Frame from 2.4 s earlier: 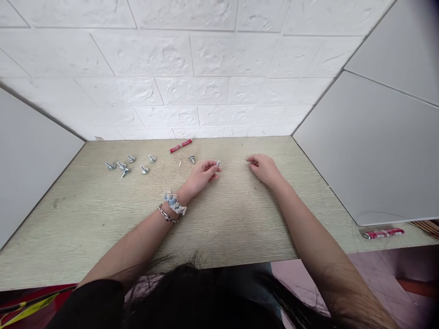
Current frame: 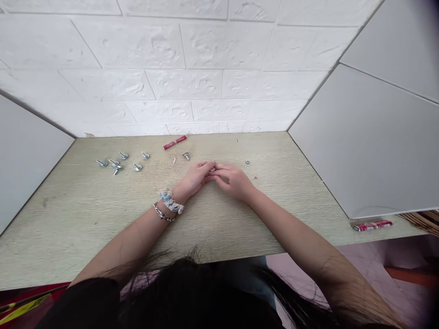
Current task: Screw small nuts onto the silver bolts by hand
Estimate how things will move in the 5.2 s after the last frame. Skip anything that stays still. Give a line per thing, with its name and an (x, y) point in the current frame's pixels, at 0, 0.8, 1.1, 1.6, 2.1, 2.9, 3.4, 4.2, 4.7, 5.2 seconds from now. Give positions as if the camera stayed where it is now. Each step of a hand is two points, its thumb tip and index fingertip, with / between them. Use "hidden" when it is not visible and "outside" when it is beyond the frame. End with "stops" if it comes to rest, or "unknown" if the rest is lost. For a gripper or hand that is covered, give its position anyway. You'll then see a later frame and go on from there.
silver bolt: (213, 171) (216, 166) (219, 165) (220, 167) stops
small silver nut: (248, 163) (235, 164) (231, 165) (229, 165) (225, 164) (222, 167) stops
left hand: (217, 160)/(219, 167) (222, 165)/(223, 168) (224, 167)/(225, 169) (224, 171)/(227, 172) stops
right hand: (215, 176)/(207, 175) (233, 169)/(227, 170) (232, 167)/(228, 166) (231, 165)/(228, 166) (225, 162)/(223, 162) (224, 168)/(217, 169) (224, 167)/(214, 167) (223, 170)/(218, 168) (223, 167)/(221, 166) (225, 168)/(217, 167)

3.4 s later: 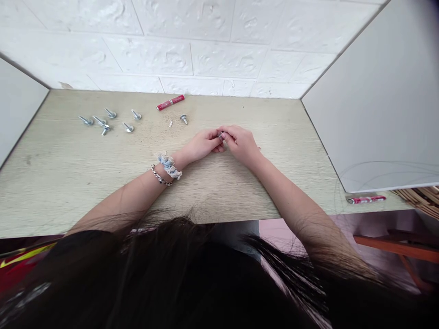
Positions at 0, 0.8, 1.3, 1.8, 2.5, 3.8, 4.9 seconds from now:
right hand: (224, 134)/(214, 134) (223, 137)/(218, 135) (224, 134)/(221, 133) (226, 135)/(216, 134) (221, 135)/(228, 138) (223, 137)/(221, 135) (224, 139)/(219, 138)

